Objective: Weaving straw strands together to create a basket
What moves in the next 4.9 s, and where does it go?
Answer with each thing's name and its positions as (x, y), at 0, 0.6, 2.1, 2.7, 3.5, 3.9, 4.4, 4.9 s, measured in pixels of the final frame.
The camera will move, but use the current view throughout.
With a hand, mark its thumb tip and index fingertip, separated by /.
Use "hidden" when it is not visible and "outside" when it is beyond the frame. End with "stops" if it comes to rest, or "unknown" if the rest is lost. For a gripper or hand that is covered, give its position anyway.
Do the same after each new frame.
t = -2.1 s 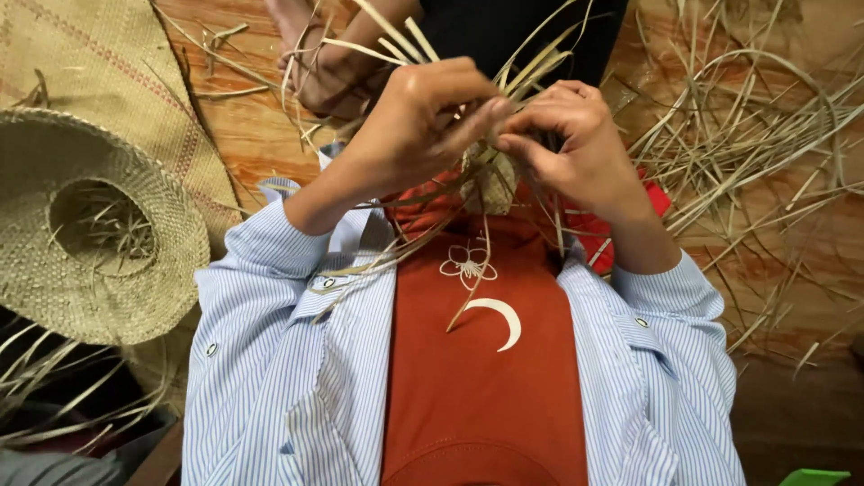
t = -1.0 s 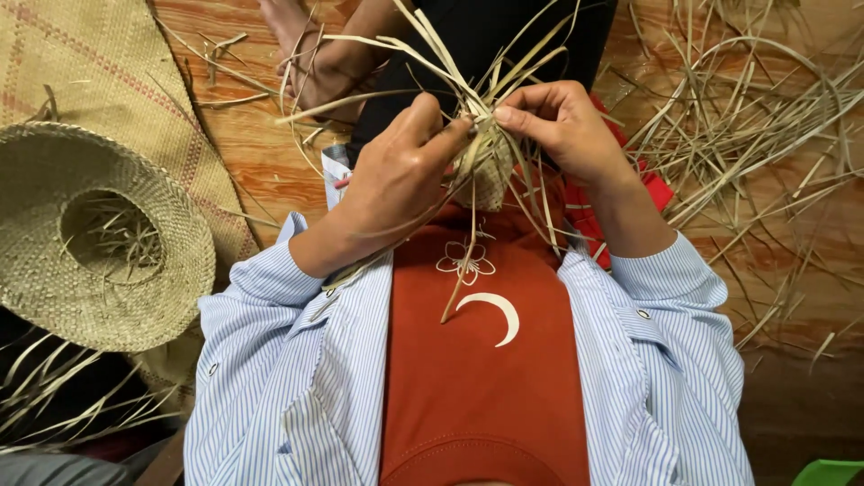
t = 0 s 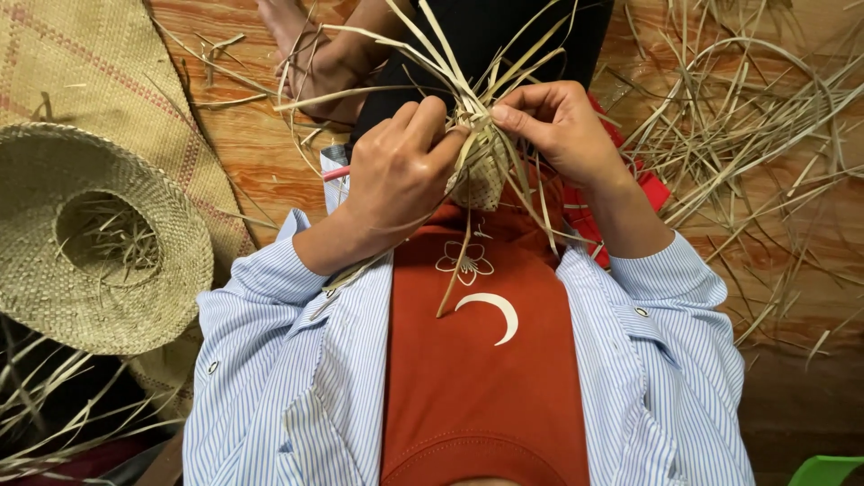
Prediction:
small partly woven straw basket: (479, 159) (482, 155) (455, 159) (458, 162) (479, 143) stops
thin pink-handled weaving tool: (337, 173) (348, 163) (334, 117) (347, 122) (364, 149) (365, 153) (366, 154) (352, 153)
left hand: (457, 130)/(461, 122) (463, 124)/(466, 120) (451, 125)/(457, 112) (456, 132)/(460, 121) (464, 124)/(470, 114) (463, 125)/(476, 110) (461, 125)/(478, 110) (460, 120)/(464, 114)
right hand: (496, 116)/(490, 119) (500, 112)/(494, 117) (485, 147)/(464, 129) (492, 150)/(494, 136) (518, 117)/(525, 115) stops

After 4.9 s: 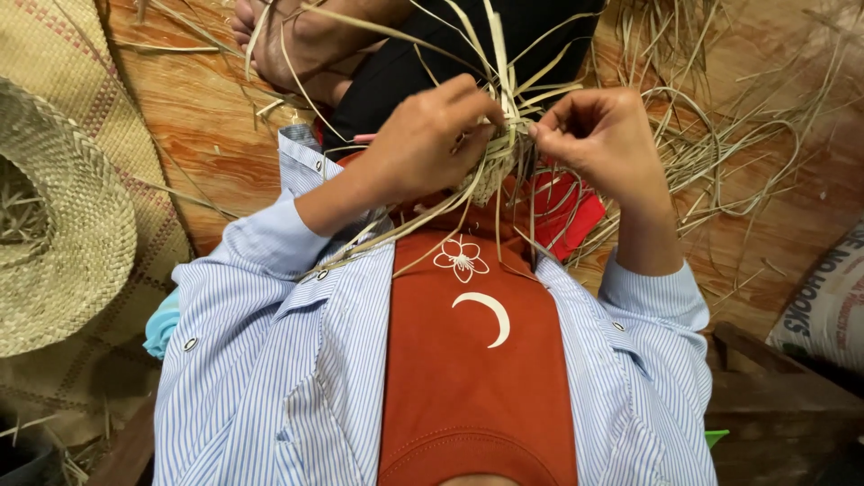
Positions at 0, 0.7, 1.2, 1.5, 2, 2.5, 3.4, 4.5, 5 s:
small partly woven straw basket: (497, 155) (480, 165) (482, 170) (479, 169) (476, 165) (478, 164) (476, 157) (488, 160) (480, 160)
left hand: (485, 125)/(494, 121) (495, 129)/(490, 125) (497, 137)/(490, 138) (496, 139)/(488, 142) (487, 143)/(484, 130) (484, 151)/(473, 144) (411, 138)/(402, 137) (517, 132)/(505, 123) (499, 139)/(509, 120)
right hand: (533, 137)/(541, 135) (513, 138)/(525, 134) (512, 147)/(522, 141) (503, 152)/(515, 145) (502, 163)/(504, 127) (493, 152)/(508, 128) (510, 150)/(516, 133) (506, 146)/(511, 143) (498, 138)/(501, 112)

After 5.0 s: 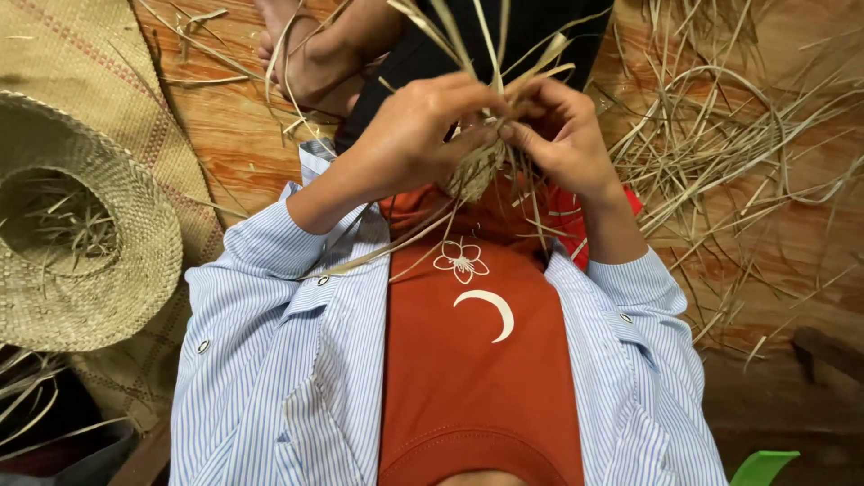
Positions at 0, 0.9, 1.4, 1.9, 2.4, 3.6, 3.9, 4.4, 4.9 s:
small partly woven straw basket: (479, 159) (482, 148) (484, 153) (488, 148) (490, 142) (493, 141) (494, 140) (501, 139) (475, 142)
thin pink-handled weaving tool: hidden hidden (357, 142) (354, 129) (358, 132) hidden hidden (386, 122) hidden
left hand: (493, 138)/(501, 117) (468, 125)/(464, 118) (475, 150)/(492, 127) (471, 143)/(472, 136) (474, 146)/(472, 144) (490, 144)/(483, 133) (486, 145)/(474, 137) (490, 155)/(506, 136) (479, 71)/(460, 83)
right hand: (501, 135)/(501, 108) (520, 143)/(512, 145) (504, 148)/(508, 131) (508, 137)/(517, 110) (504, 137)/(516, 95) (519, 125)/(533, 88) (511, 122)/(525, 104) (520, 139)/(512, 147) (522, 150)/(517, 159)

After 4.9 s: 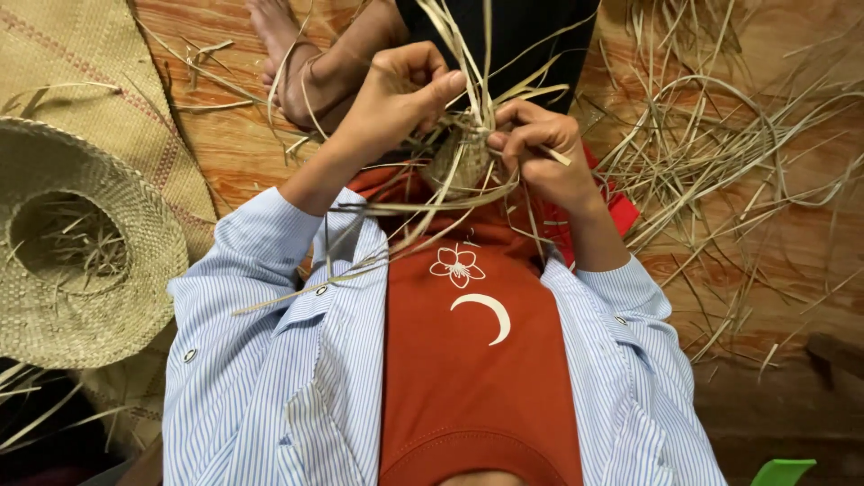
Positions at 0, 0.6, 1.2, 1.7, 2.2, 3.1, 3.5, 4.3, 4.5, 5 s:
small partly woven straw basket: (463, 154) (450, 171) (450, 143) (458, 139) (465, 141) (469, 143) (469, 144) (465, 155) stops
left hand: (463, 88)/(446, 99) (467, 143)/(459, 139) (458, 122)/(440, 92) (441, 144)/(430, 135) (440, 145)/(446, 139) (440, 148)/(453, 138) (440, 149)/(453, 139) (486, 129)/(483, 124) (483, 126)/(481, 123) (478, 127)/(483, 124)
right hand: (509, 160)/(504, 169) (506, 175)/(497, 161) (503, 137)/(500, 133) (493, 130)/(500, 130) (500, 128)/(501, 125) (501, 128)/(505, 129) (496, 133)/(497, 133) (500, 134)/(504, 127) (497, 132)/(501, 126) (494, 130)/(493, 129)

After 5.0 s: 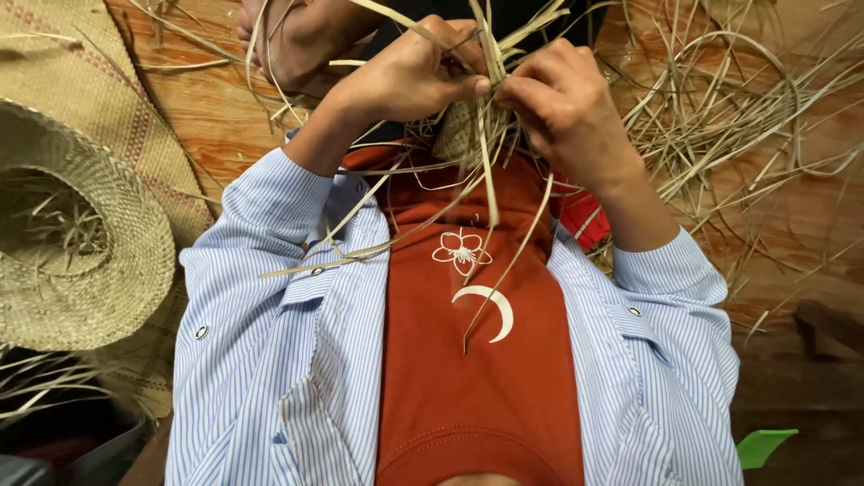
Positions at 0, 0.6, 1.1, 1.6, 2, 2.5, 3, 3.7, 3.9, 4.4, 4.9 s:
small partly woven straw basket: (470, 126) (472, 122) (473, 123) (476, 122) (489, 119) (488, 115) (493, 112) (493, 116) (493, 117) stops
thin pink-handled weaving tool: hidden hidden hidden hidden hidden hidden hidden (383, 50) (377, 51) (331, 80) (318, 81)
left hand: (485, 92)/(490, 89) (485, 90)/(484, 89) (485, 91)/(487, 88) (489, 89)/(488, 86) (496, 93)/(493, 87) (474, 127)/(490, 114) (486, 111)/(491, 93) (482, 93)/(487, 96) (478, 100)/(488, 102) (432, 126)/(436, 120) (430, 124)/(426, 114)
right hand: (504, 96)/(502, 94) (505, 91)/(503, 84) (505, 91)/(502, 85) (507, 91)/(511, 87) (509, 105)/(536, 40) (511, 100)/(519, 37) (514, 96)/(526, 44) (523, 96)/(526, 33) (521, 102)/(522, 48) (513, 111)/(516, 78) (528, 92)/(512, 62)

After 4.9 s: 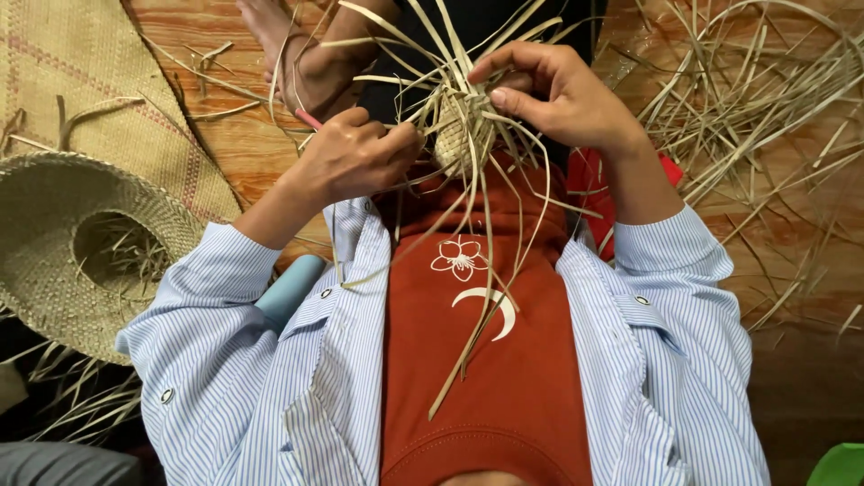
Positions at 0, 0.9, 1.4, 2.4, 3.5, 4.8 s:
small partly woven straw basket: (462, 131) (444, 139) (442, 124) (446, 145) (455, 135) outside
thin pink-handled weaving tool: (309, 120) hidden hidden hidden (355, 133) (376, 138)
left hand: (414, 143)/(409, 135) (441, 123)/(440, 103) (416, 106)/(414, 87) (456, 142)/(438, 113) (468, 131)/(470, 114) (364, 55)/(357, 27)
right hand: (494, 101)/(474, 77) (482, 104)/(475, 65) (470, 105)/(462, 84) (481, 123)/(477, 103) (488, 122)/(485, 84) (599, 3)/outside

